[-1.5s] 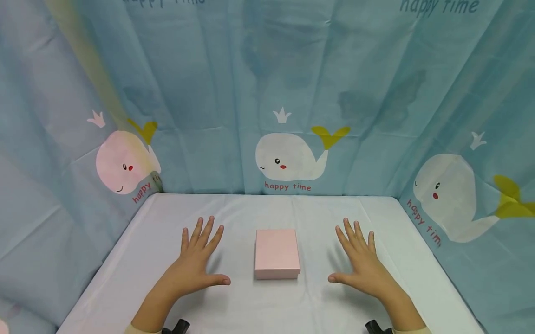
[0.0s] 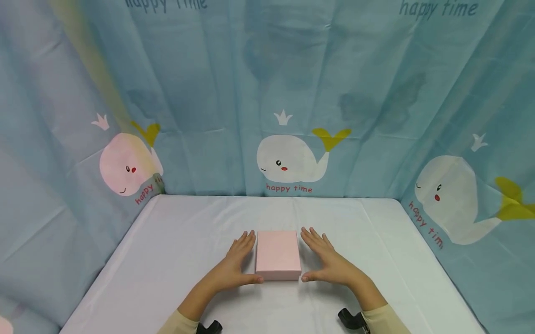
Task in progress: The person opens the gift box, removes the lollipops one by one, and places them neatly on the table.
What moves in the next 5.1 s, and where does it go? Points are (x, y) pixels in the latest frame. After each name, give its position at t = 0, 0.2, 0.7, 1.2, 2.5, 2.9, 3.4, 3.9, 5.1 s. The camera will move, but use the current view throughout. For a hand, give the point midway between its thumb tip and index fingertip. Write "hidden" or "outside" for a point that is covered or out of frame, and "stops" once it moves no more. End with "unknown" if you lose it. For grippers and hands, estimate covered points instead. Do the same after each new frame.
pink box lid: (278, 252) (278, 252) (278, 252) (278, 252) (279, 249) (280, 247) (280, 244) (280, 242) (276, 237)
left hand: (253, 259) (255, 260) (255, 260) (255, 260) (255, 257) (253, 258) (253, 253) (250, 249) (247, 244)
right hand: (297, 258) (296, 260) (294, 259) (294, 259) (295, 255) (296, 253) (299, 248) (298, 245) (297, 242)

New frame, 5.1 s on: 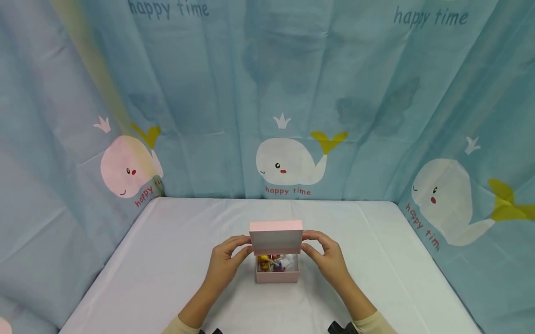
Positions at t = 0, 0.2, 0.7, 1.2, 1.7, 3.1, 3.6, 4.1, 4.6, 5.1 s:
pink box lid: (276, 238) (276, 236) (275, 237) (276, 233) (276, 233) (264, 234) (242, 239) (223, 247) (206, 253) (196, 259)
left hand: (247, 245) (247, 244) (246, 242) (246, 242) (249, 247) (236, 245) (213, 251) (191, 259) (174, 265) (165, 272)
right hand: (296, 243) (296, 243) (295, 241) (294, 244) (295, 247) (281, 247) (257, 251) (236, 256) (216, 261) (205, 267)

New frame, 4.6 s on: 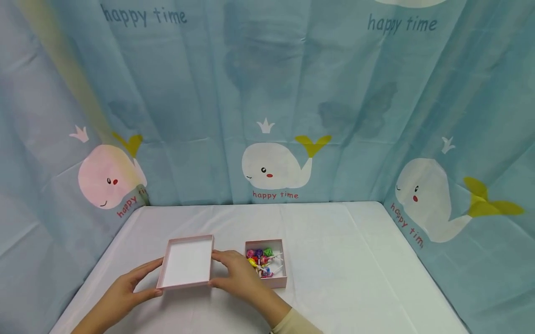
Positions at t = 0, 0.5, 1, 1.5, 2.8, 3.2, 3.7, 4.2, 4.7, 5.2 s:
pink box lid: (187, 263) (177, 269) (177, 278) stops
left hand: (157, 276) (148, 284) (144, 295) (149, 294) (153, 285) (164, 277) (191, 268) (219, 262) (239, 263) (245, 267)
right hand: (201, 270) (190, 276) (186, 287) (191, 287) (188, 288) (194, 275) (219, 259) (241, 246) (247, 245) (246, 254)

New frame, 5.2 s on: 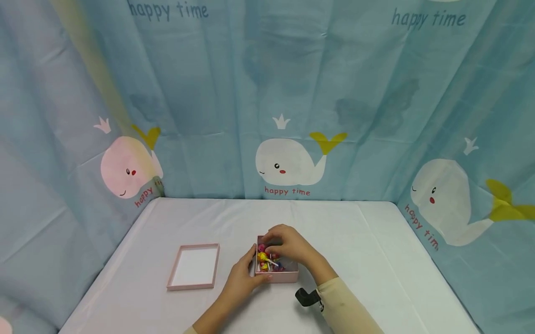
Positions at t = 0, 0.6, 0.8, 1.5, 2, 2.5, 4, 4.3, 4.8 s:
yellow lollipop: (263, 257) (263, 257) (263, 257) (263, 256) (264, 249) (278, 240) (310, 241) stops
right hand: (258, 248) (254, 257) (254, 258) (254, 257) (256, 248) (271, 239) (305, 239) (305, 240) (306, 236)

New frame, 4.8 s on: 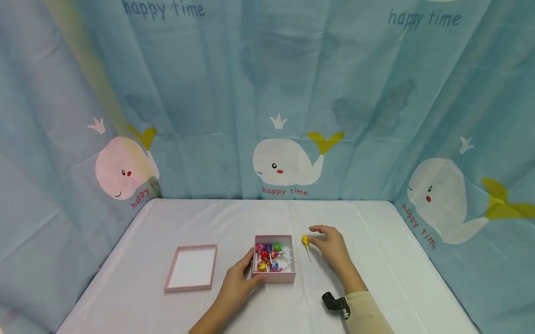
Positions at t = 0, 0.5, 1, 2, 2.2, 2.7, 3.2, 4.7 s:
yellow lollipop with red markings: (262, 266) (262, 266) (262, 266) (261, 266) (260, 266) (261, 267) (258, 260) (298, 233)
right hand: (304, 236) (292, 241) (270, 250) (253, 267) (253, 268) (254, 268) (252, 261) (294, 233)

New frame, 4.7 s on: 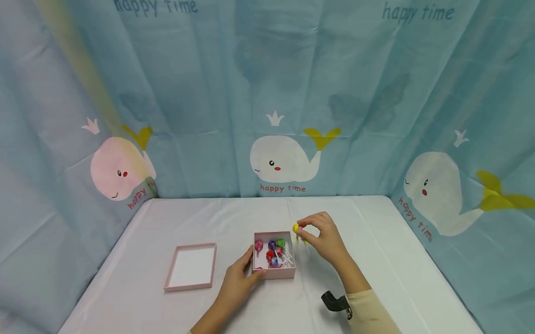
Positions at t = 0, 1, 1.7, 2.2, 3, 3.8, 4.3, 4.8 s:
yellow lollipop with red markings: (297, 229) (318, 233) stops
right hand: (292, 230) (313, 231) (313, 235) (314, 232) (297, 235) (272, 251) (262, 255) (260, 254)

